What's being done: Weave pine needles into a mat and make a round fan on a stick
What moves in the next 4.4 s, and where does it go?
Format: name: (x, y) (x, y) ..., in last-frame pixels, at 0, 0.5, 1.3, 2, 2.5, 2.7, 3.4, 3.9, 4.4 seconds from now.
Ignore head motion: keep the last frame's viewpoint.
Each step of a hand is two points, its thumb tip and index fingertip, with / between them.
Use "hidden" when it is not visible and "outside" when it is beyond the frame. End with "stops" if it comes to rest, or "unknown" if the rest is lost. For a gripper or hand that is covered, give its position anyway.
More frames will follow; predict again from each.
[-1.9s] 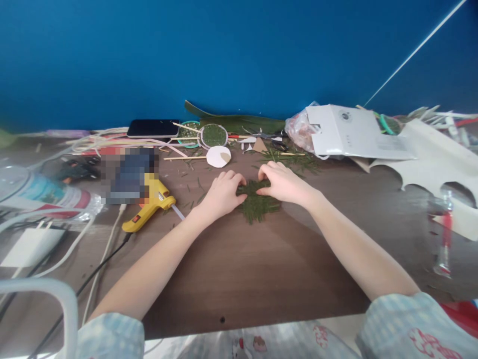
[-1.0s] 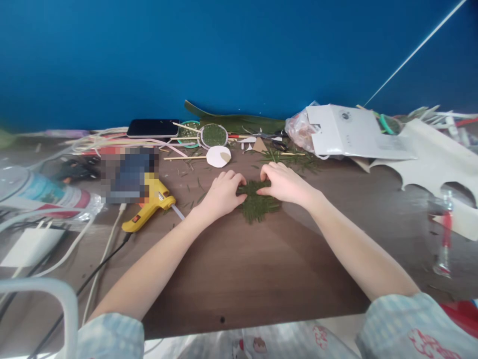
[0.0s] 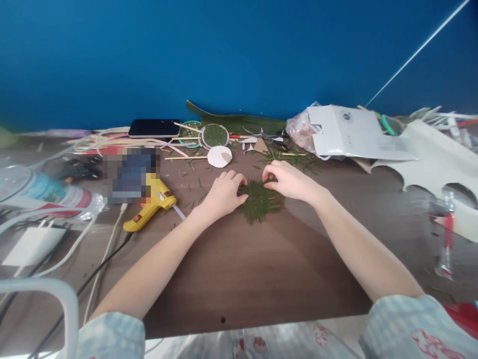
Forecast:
woven green needle mat: (258, 202) (259, 202) (259, 202) (258, 203) (265, 203) (264, 204) (254, 207) (249, 206) (249, 206)
left hand: (244, 196)/(245, 187) (244, 195)/(245, 187) (244, 196)/(245, 187) (244, 195)/(244, 186) (256, 206)/(263, 202) (256, 206)/(261, 201) (245, 209)/(248, 201) (233, 196)/(234, 193) (222, 186)/(225, 187)
right hand: (266, 186)/(265, 184) (267, 186)/(264, 184) (267, 186)/(264, 184) (267, 187)/(264, 185) (272, 175)/(266, 176) (278, 170)/(270, 172) (274, 169)/(268, 159) (280, 163)/(273, 164) (269, 168)/(265, 164)

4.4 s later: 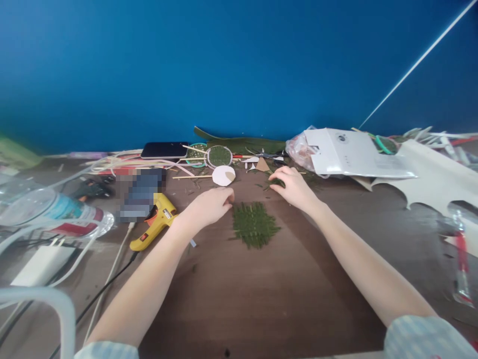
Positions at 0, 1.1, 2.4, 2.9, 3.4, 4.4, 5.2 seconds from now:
woven green needle mat: (255, 224) (255, 224) (255, 224) (255, 224) (255, 224) (249, 211) (248, 211)
thin green leaf strip: (270, 184) (264, 171) (249, 188) (249, 191) (262, 189) (251, 221) (250, 221)
left hand: (228, 204)/(230, 205) (234, 194)/(236, 197) (232, 185)/(233, 195) (234, 189)/(237, 193) (241, 216)/(244, 220) (231, 222)/(238, 222) (234, 222)/(235, 225)
right hand: (273, 185)/(269, 182) (273, 177)/(266, 175) (258, 186)/(256, 199) (259, 187)/(256, 196) (265, 190)/(268, 194) (259, 216)/(264, 219) (259, 216)/(265, 220)

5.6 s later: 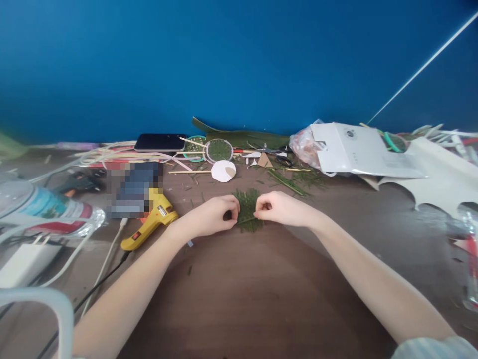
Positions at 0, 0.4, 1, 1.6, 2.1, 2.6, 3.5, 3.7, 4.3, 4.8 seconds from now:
left hand: (232, 220)/(234, 224) (233, 220)/(235, 221) (230, 222)/(236, 220) (232, 221)/(239, 223) (233, 222)/(238, 224) (249, 226)/(241, 227) (236, 222)/(234, 229) stops
right hand: (257, 216)/(260, 219) (259, 217)/(262, 221) (259, 218)/(262, 221) (259, 220)/(262, 221) (259, 218)/(264, 221) (245, 213)/(248, 222) (248, 221)/(247, 227) (247, 228)/(245, 234) (245, 228)/(247, 233) (247, 220)/(244, 224)

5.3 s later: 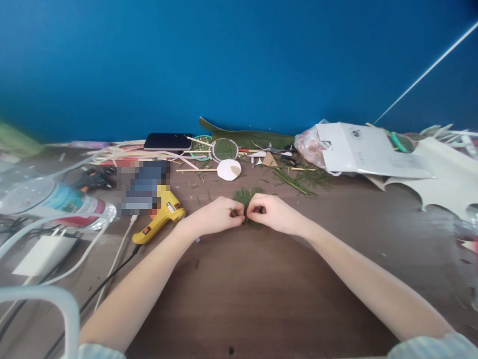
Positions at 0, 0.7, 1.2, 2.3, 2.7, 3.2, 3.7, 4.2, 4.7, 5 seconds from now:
thin green leaf strip: (249, 217) (260, 214) (262, 214) (253, 215) hidden hidden hidden hidden hidden hidden
left hand: (242, 219)/(239, 225) (242, 220)/(243, 217) (242, 220)/(242, 217) (239, 216)/(244, 217) (236, 219)/(241, 217) (236, 218)/(241, 217) (244, 221)/(250, 222) (245, 222)/(249, 219) (256, 222)/(252, 221) (250, 219)/(247, 225)
right hand: (250, 216)/(249, 220) (249, 212)/(250, 216) (251, 206)/(252, 215) (264, 219)/(262, 220) (264, 220)/(262, 220) (265, 220)/(262, 220) (264, 220)/(262, 220) (264, 215)/(261, 216) (256, 214)/(254, 210) (256, 203)/(255, 204)

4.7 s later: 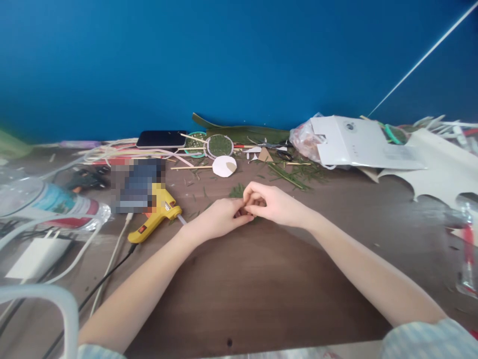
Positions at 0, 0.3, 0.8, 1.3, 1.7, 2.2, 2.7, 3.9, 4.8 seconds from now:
woven green needle mat: (241, 195) (248, 204) (245, 200) (245, 197) (245, 197) (245, 197) (244, 199) (247, 201) (248, 203)
left hand: (251, 217)/(248, 216) (246, 215)/(243, 221) (243, 215)/(239, 221) (241, 216)/(239, 222) (241, 216)/(239, 222) (241, 216)/(238, 221) (241, 216)/(239, 222) (246, 216)/(242, 215) (242, 216)/(249, 221)
right hand: (251, 209)/(249, 205) (250, 199)/(249, 199) (255, 219)/(253, 226) (250, 223)/(251, 223) (251, 221)/(252, 225) (251, 223)/(251, 224) (254, 219)/(253, 224) (252, 211)/(252, 215) (260, 214)/(259, 215)

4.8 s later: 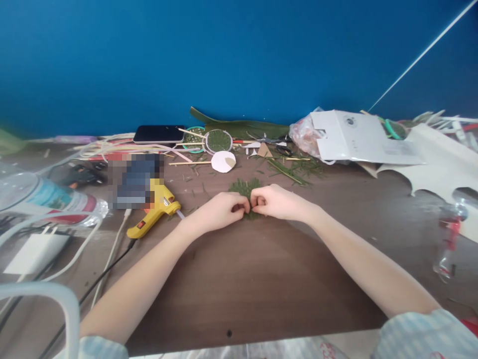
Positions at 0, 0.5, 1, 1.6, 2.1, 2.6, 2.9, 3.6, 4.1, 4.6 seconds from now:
left hand: (241, 211)/(248, 216) (236, 202)/(244, 203) (233, 211)/(232, 212) (235, 216)/(230, 218) (236, 217)/(230, 218) (239, 217)/(232, 218) (238, 213)/(232, 216) (235, 213)/(229, 214) stops

